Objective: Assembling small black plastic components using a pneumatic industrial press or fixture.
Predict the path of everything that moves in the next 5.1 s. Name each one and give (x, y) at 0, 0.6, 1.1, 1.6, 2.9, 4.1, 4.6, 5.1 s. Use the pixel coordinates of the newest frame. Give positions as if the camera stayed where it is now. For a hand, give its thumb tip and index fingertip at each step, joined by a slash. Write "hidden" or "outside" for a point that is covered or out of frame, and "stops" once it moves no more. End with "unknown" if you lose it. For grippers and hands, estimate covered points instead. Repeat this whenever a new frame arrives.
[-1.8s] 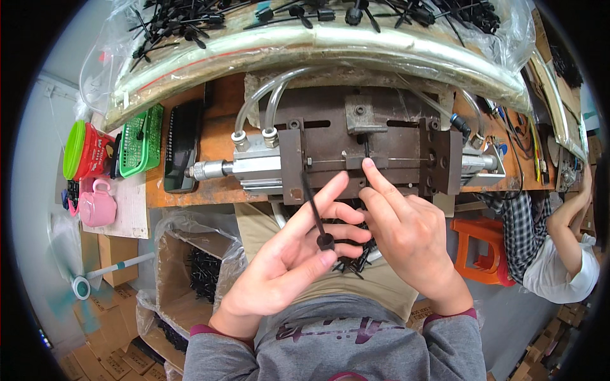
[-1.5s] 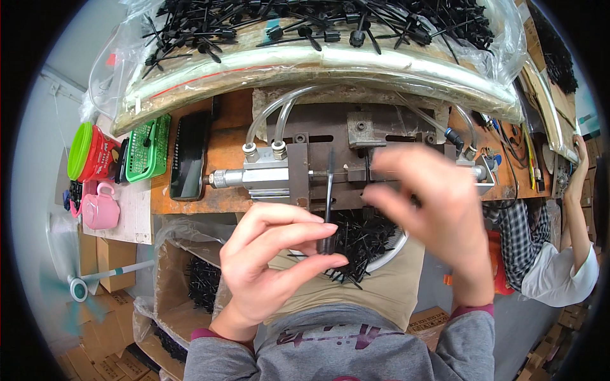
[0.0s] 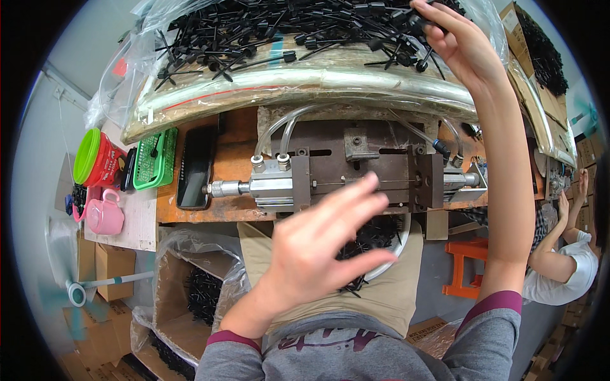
bunch of black plastic stems: (417, 21) (404, 160) (443, 186) (429, 219) (440, 216) (433, 242) (444, 227) (413, 239)
black plastic stem: hidden (392, 211) (362, 181) (365, 190) hidden hidden hidden hidden
black plastic stem: hidden hidden hidden hidden hidden (409, 253) (362, 182) (363, 194)
left hand: (383, 255)/(380, 208) (368, 257)/(374, 236) (367, 231)/(362, 217) (379, 253)/(399, 233) (367, 286)/(373, 254) (387, 295)/(398, 267) (355, 233)/(363, 216) (389, 270)/(404, 250)
right hand: (421, 10)/(422, 9) (426, 145)/(412, 139) (462, 175)/(452, 168) (424, 208)/(420, 208) (444, 202)/(435, 199) (425, 222)/(413, 212) (443, 210)/(435, 194) (406, 220)/(400, 221)

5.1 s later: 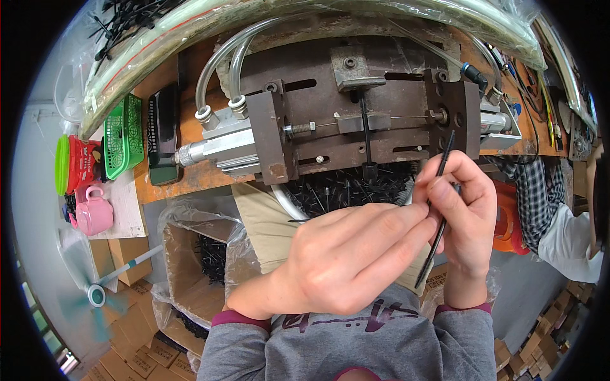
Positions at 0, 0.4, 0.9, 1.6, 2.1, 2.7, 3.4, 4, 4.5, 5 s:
bunch of black plastic stems: (439, 205) (502, 214) (470, 157) (367, 135) (366, 121) hidden hidden hidden hidden hidden
black plastic stem: (310, 221) (365, 126) hidden hidden hidden hidden hidden hidden hidden hidden
black plastic stem: hidden hidden hidden outside (342, 102) (365, 115) (359, 126) hidden hidden hidden
bunch of black plastic stems: hidden hidden hidden hidden hidden outside (421, 19) (470, 147) (469, 153) (496, 170)
black plastic stem: hidden hidden hidden hidden hidden hidden hidden (364, 119) (364, 136) hidden
black plastic stem: hidden hidden hidden hidden hidden hidden hidden hidden (426, 222) (366, 120)
left hand: (406, 244)/(428, 223) (367, 192)/(372, 173) (359, 164)/(359, 128) (357, 4)/outside (361, 203)/(367, 147) (375, 187)/(372, 167) (361, 162)/(347, 95) (373, 185)/(374, 164) (398, 261)/(409, 231) (370, 188)/(372, 164)
right hand: (430, 177)/(422, 177) (539, 159)/(492, 184) (486, 192)/(502, 163) (378, 184)/(381, 170) (383, 176)/(391, 163) outside outside (489, 127)/(468, 124) (482, 124)/(457, 122) (471, 157)/(477, 130)

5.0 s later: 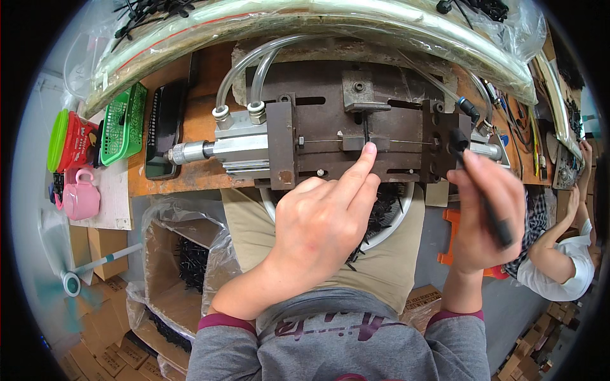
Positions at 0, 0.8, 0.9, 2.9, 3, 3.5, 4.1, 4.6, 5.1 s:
bunch of black plastic stems: (481, 190) (462, 202) (465, 199) (376, 157) (374, 158) hidden hidden hidden hidden
bunch of black plastic stems: hidden hidden hidden outside outside (443, 203) (425, 239) (465, 198) (468, 200)
black plastic stem: hidden hidden hidden hidden hidden (430, 215) (405, 244) (371, 155) (366, 141)
left hand: (363, 203)/(368, 180) (359, 205)/(367, 183) (360, 206)/(368, 183) (366, 232)/(371, 209) (365, 242)/(372, 216) (375, 274)/(396, 223) (380, 268)/(383, 236) (360, 226)/(368, 202) (358, 203)/(366, 180)
right hand: (460, 179)/(467, 155) (439, 194)/(450, 178) (438, 196)/(452, 180) unknown

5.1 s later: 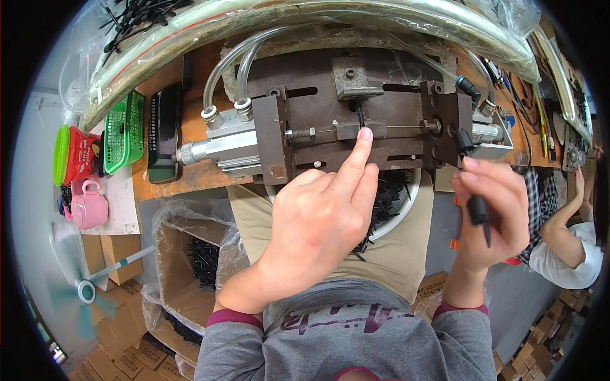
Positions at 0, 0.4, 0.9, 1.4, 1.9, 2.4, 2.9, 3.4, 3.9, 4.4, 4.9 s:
bunch of black plastic stems: (474, 186) (417, 154) (464, 181) (356, 131) (367, 123) (366, 121) (386, 152) hidden hidden hidden hidden
black plastic stem: (362, 129) (364, 146) hidden hidden hidden hidden hidden hidden hidden hidden hidden
black plastic stem: hidden (394, 213) (363, 129) hidden hidden hidden hidden hidden hidden hidden hidden
bunch of black plastic stems: hidden hidden hidden hidden hidden outside hidden (420, 30) (463, 161) (480, 192) (435, 185)
black plastic stem: hidden hidden hidden hidden hidden hidden hidden hidden (363, 128) (363, 123) (365, 147)
left hand: (360, 193)/(366, 169) (386, 234)/(391, 198) (369, 189)/(368, 170) (367, 210)/(364, 172) (368, 191)/(369, 171) (366, 188)/(368, 172) (392, 240)/(391, 203) (349, 105)/(336, 21) (358, 206)/(363, 168) (364, 190)/(366, 168) (383, 298)/(388, 246)
right hand: (455, 184)/(465, 173) (412, 205)/(412, 177) (445, 184)/(455, 166) (371, 14)/(381, 9) outside outside unknown

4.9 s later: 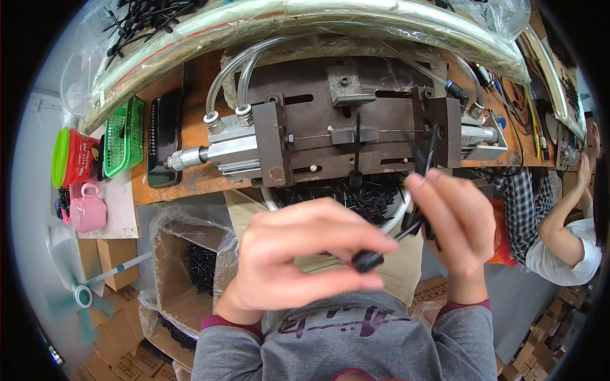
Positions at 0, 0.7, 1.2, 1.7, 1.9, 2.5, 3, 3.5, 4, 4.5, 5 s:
bunch of black plastic stems: (424, 186) (445, 176) (429, 179) (445, 188) (405, 180) (456, 172) (464, 185) (396, 204) (403, 209) (443, 179) (448, 184)
black plastic stem: (391, 243) (353, 133) (354, 159) hidden hidden hidden hidden hidden hidden hidden hidden
black plastic stem: hidden hidden (366, 162) (353, 137) (355, 151) hidden hidden hidden hidden hidden hidden
black plastic stem: hidden hidden hidden hidden hidden (393, 201) (353, 134) (354, 146) hidden hidden hidden
left hand: (377, 295)/(380, 244) (351, 195)/(358, 174) (365, 221)/(370, 192) (355, 199)/(360, 174) (399, 250)/(396, 213) (383, 265)/(378, 228) (352, 197)/(355, 180) (413, 249)/(397, 195) (384, 247)/(388, 208) (354, 213)/(361, 184) (351, 199)/(358, 176)
right hand: (419, 206)/(421, 176) (428, 170)/(442, 158) (414, 181)/(420, 159) (429, 185)/(452, 181) (388, 219)/(398, 194) (439, 169)/(476, 144) (448, 181)/(498, 159) (378, 228)/(393, 186) (384, 220)/(394, 193) (431, 174)/(495, 135) (422, 224)/(458, 166)

